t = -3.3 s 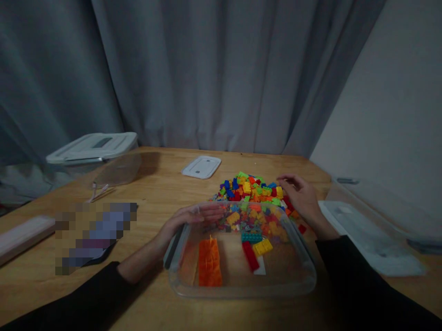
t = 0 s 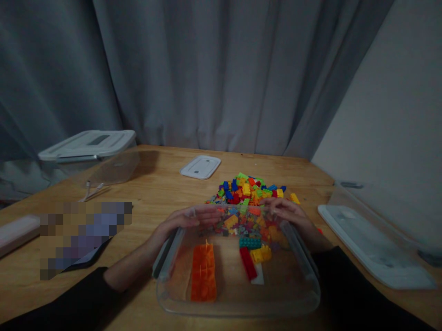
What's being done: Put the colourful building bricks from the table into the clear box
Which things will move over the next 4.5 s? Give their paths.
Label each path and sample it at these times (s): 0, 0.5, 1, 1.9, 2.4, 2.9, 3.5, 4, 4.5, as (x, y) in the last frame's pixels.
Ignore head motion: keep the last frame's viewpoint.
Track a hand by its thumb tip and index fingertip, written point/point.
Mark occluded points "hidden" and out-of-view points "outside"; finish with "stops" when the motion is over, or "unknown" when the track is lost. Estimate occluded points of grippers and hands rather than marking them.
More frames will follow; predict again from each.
orange building brick: hidden hidden hidden hidden hidden hidden (271, 198) (271, 212) (278, 229)
right hand: (276, 208)/(274, 212) (268, 206)/(267, 205) (258, 213)/(259, 209) (261, 211)/(261, 207) (262, 211)/(261, 208) (267, 208)/(265, 203) (278, 194)/(277, 193) (275, 204)/(271, 202) (276, 215)/(273, 216)

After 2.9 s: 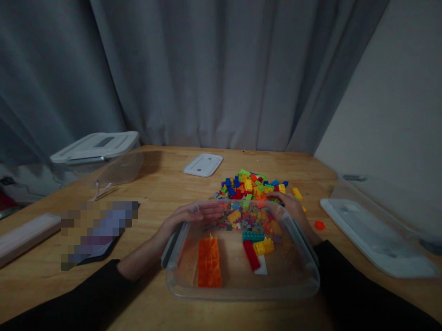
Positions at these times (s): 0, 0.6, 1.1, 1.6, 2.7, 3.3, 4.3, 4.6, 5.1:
orange building brick: hidden (271, 192) (271, 205) (279, 221) (275, 272) stops
right hand: (269, 202)/(267, 197) (278, 188)/(278, 187) (275, 198)/(272, 196) (277, 208)/(274, 209) (277, 191)/(275, 194) (279, 208)/(276, 200) (278, 206)/(275, 198) (278, 197)/(277, 191) (281, 191)/(280, 187)

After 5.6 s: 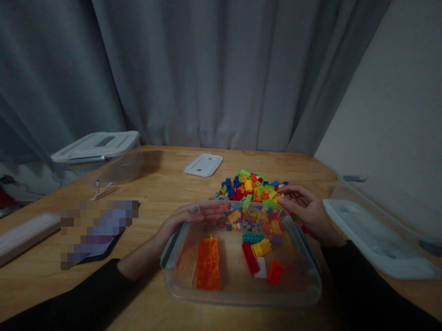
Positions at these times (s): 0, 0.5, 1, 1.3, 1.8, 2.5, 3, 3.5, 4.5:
long yellow building brick: (275, 195) (268, 216) (268, 237) (255, 262) stops
right hand: (278, 200)/(278, 193) (271, 222)/(271, 209) (275, 236)/(274, 223) (277, 209)/(274, 205) (269, 212)/(261, 202) (285, 195)/(283, 192) (281, 201)/(280, 195) (281, 200)/(282, 193) (284, 211)/(280, 206)

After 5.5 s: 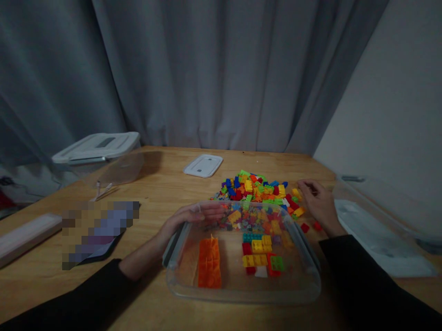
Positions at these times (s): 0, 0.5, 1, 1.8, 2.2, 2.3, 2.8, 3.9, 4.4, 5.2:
long yellow building brick: (298, 212) (298, 212) (298, 212) (298, 212) (298, 212) (298, 212) (298, 212) (299, 206) (292, 192) (277, 199)
right hand: (300, 184)/(299, 185) (296, 200)/(300, 204) (297, 203)/(301, 202) (299, 203)/(302, 203) (299, 203)/(302, 202) (299, 203)/(302, 202) (299, 204)/(302, 202) (300, 198)/(304, 195) (294, 189)/(295, 179) (282, 200)/(282, 192)

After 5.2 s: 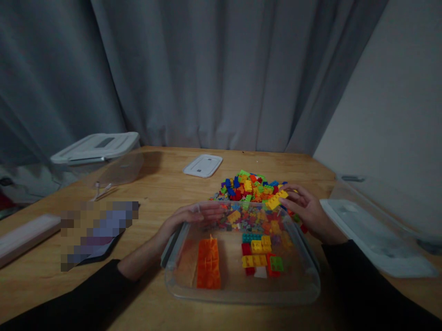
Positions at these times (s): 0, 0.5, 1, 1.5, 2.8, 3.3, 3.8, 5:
long yellow building brick: (276, 200) (265, 234) (262, 240) stops
right hand: (281, 201)/(282, 192) (275, 213)/(274, 214) (287, 192)/(285, 192) (278, 196)/(277, 196) (268, 199)/(263, 194) (270, 198)/(266, 191) (270, 199)/(268, 196) (273, 194)/(273, 193)

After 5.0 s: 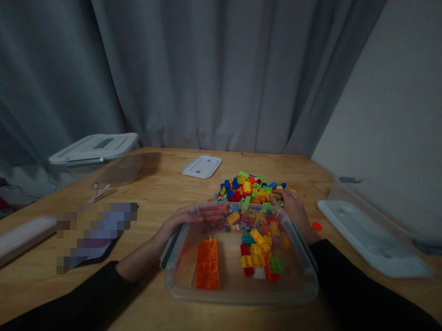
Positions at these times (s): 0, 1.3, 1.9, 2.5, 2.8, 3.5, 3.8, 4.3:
long yellow building brick: (278, 197) (278, 188) (261, 211) (254, 223) (224, 240) stops
right hand: (271, 196)/(272, 194) (280, 198)/(286, 187) (272, 215)/(273, 202) (271, 224)/(264, 220) (273, 216)/(266, 213) (292, 191)/(290, 189) (286, 194)/(284, 192) (285, 193)/(283, 191)

